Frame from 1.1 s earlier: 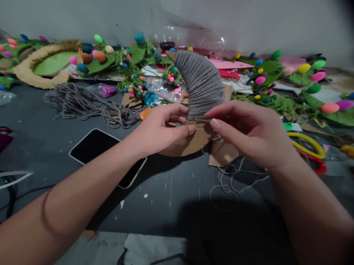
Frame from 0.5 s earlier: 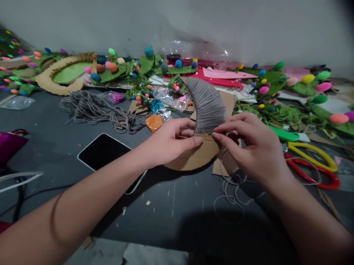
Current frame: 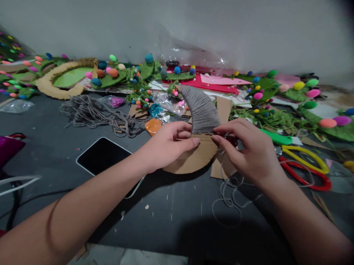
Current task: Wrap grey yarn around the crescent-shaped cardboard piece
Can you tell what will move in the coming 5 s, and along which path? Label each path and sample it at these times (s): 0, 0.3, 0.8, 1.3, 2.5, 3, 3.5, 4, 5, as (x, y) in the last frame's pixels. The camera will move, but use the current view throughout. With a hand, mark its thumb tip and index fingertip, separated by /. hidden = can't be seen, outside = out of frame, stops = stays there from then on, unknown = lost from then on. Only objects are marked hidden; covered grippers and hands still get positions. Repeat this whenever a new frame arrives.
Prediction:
grey yarn strand: (230, 187) (230, 187) (229, 193) (230, 195) (231, 188) (231, 191) (230, 195) (230, 195) (231, 190)
left hand: (205, 142)/(192, 140) (204, 143)/(193, 140) (205, 148)/(198, 140) (207, 143)/(198, 140) (207, 148)/(191, 144) (210, 151)/(194, 143) (211, 152)/(189, 147) (207, 147)/(195, 145) (200, 133)/(193, 142)
right hand: (218, 138)/(216, 134) (217, 139)/(215, 140) (212, 142)/(210, 145) (210, 143)/(209, 145) (218, 139)/(219, 137) (213, 145)/(209, 143) (213, 145)/(211, 146) (210, 146)/(207, 146) (218, 137)/(224, 131)

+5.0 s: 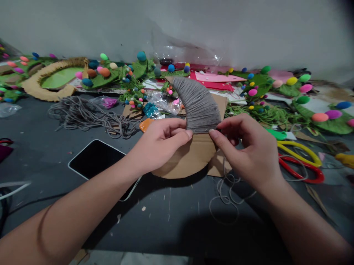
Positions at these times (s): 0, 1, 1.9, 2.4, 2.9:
yarn-wrapped cardboard crescent: (201, 131) (215, 137) (214, 135) (214, 125) (212, 120)
grey yarn strand: (227, 188) (233, 190) (235, 190) (231, 200) (229, 202)
left hand: (194, 132)/(188, 141) (203, 143)/(201, 148) (202, 142)/(197, 149) (205, 136)/(189, 145) (203, 133)/(189, 138)
right hand: (212, 135)/(219, 129) (234, 122)/(228, 140) (232, 121)/(228, 127) (211, 138)/(217, 135) (208, 145)/(206, 135)

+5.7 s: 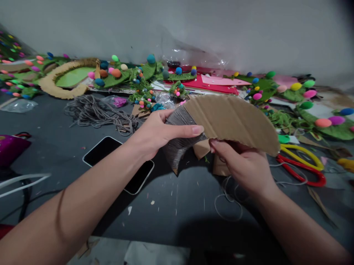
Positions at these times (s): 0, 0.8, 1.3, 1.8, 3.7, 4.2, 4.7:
yarn-wrapped cardboard crescent: (205, 119) (202, 122) (192, 125) (196, 144) (207, 138) (183, 113) (183, 122)
grey yarn strand: (229, 193) (229, 193) (228, 193) (229, 193) (243, 219) stops
left hand: (199, 134)/(197, 123) (199, 135)/(196, 129) (197, 133)/(189, 129) (199, 156)/(195, 149) (208, 152)/(206, 134) (186, 122)/(180, 118) (185, 131)/(180, 126)
right hand: (210, 142)/(210, 151) (207, 143)/(208, 155) (213, 152)/(210, 152) (229, 159)/(221, 158) (206, 157)/(201, 151) (206, 145)/(203, 146) (205, 160)/(201, 158)

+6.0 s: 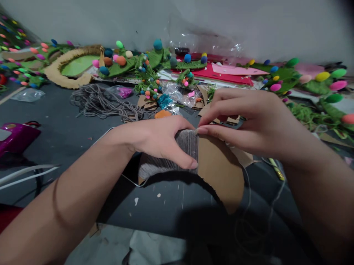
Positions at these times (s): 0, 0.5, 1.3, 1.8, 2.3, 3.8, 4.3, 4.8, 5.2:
yarn-wrapped cardboard crescent: (198, 152) (204, 158) (192, 92) (186, 94) (187, 99) (210, 121) (194, 95) (181, 93) (213, 148)
grey yarn strand: (249, 199) (273, 208) (248, 194) (247, 195) (259, 189) hidden (239, 196) (238, 187) (247, 188)
left hand: (196, 167)/(195, 154) (208, 173)/(206, 158) (195, 99)/(189, 93) (186, 93)/(182, 93) (188, 102)/(185, 98) (212, 124)/(206, 112) (191, 95)/(188, 92) (183, 96)/(177, 94) (217, 149)/(217, 138)
right hand: (203, 132)/(203, 133) (200, 130)/(204, 134) (202, 116)/(200, 113) (202, 123)/(196, 123) (249, 146)/(241, 142) unknown

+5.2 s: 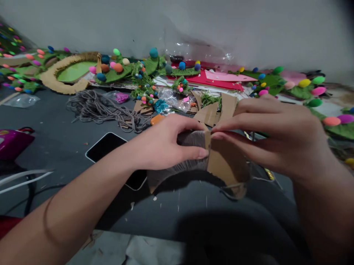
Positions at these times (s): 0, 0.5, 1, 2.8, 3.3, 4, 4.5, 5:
yarn-wrapped cardboard crescent: (206, 151) (203, 167) (205, 162) (167, 87) (209, 140) (203, 113) (193, 118) (209, 164)
grey yarn strand: (235, 187) (247, 199) (259, 185) (236, 145) (288, 184) (210, 135) (209, 139) (217, 164)
left hand: (209, 152)/(209, 141) (210, 172)/(207, 161) (213, 166)/(213, 157) (168, 89)/(166, 75) (207, 139)/(209, 126) (198, 112)/(198, 105) (195, 115)/(190, 113) (216, 166)/(220, 157)
right hand: (220, 139)/(218, 139) (210, 142)/(221, 142) (208, 136)/(220, 135) (267, 125)/(269, 120) (239, 146)/(219, 126) (212, 139)/(204, 138) (225, 158)/(220, 155) (230, 155)/(232, 156)

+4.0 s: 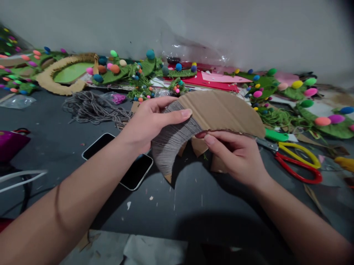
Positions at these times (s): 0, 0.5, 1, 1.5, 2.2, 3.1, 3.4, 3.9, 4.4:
yarn-wrapped cardboard crescent: (196, 114) (187, 118) (203, 163) (206, 180) (211, 179) (209, 120) (193, 106) (191, 114) (206, 158)
grey yarn strand: (204, 135) (203, 139) (210, 163) (206, 161) (210, 154) (211, 137) (202, 128) (200, 138) (210, 147)
left hand: (192, 113)/(192, 106) (189, 116)/(185, 114) (209, 165)/(213, 157) (214, 188)/(210, 170) (205, 189)/(219, 130) (197, 120)/(196, 112) (185, 107)/(181, 106) (184, 114)/(180, 112) (205, 155)/(205, 149)
right hand: (205, 139)/(198, 138) (218, 158)/(213, 154) (222, 154)/(224, 155) (210, 162)/(211, 160) (209, 151)/(212, 157) (206, 145)/(198, 149) (206, 137)/(202, 138) (215, 155)/(206, 151) (219, 152)/(217, 147)

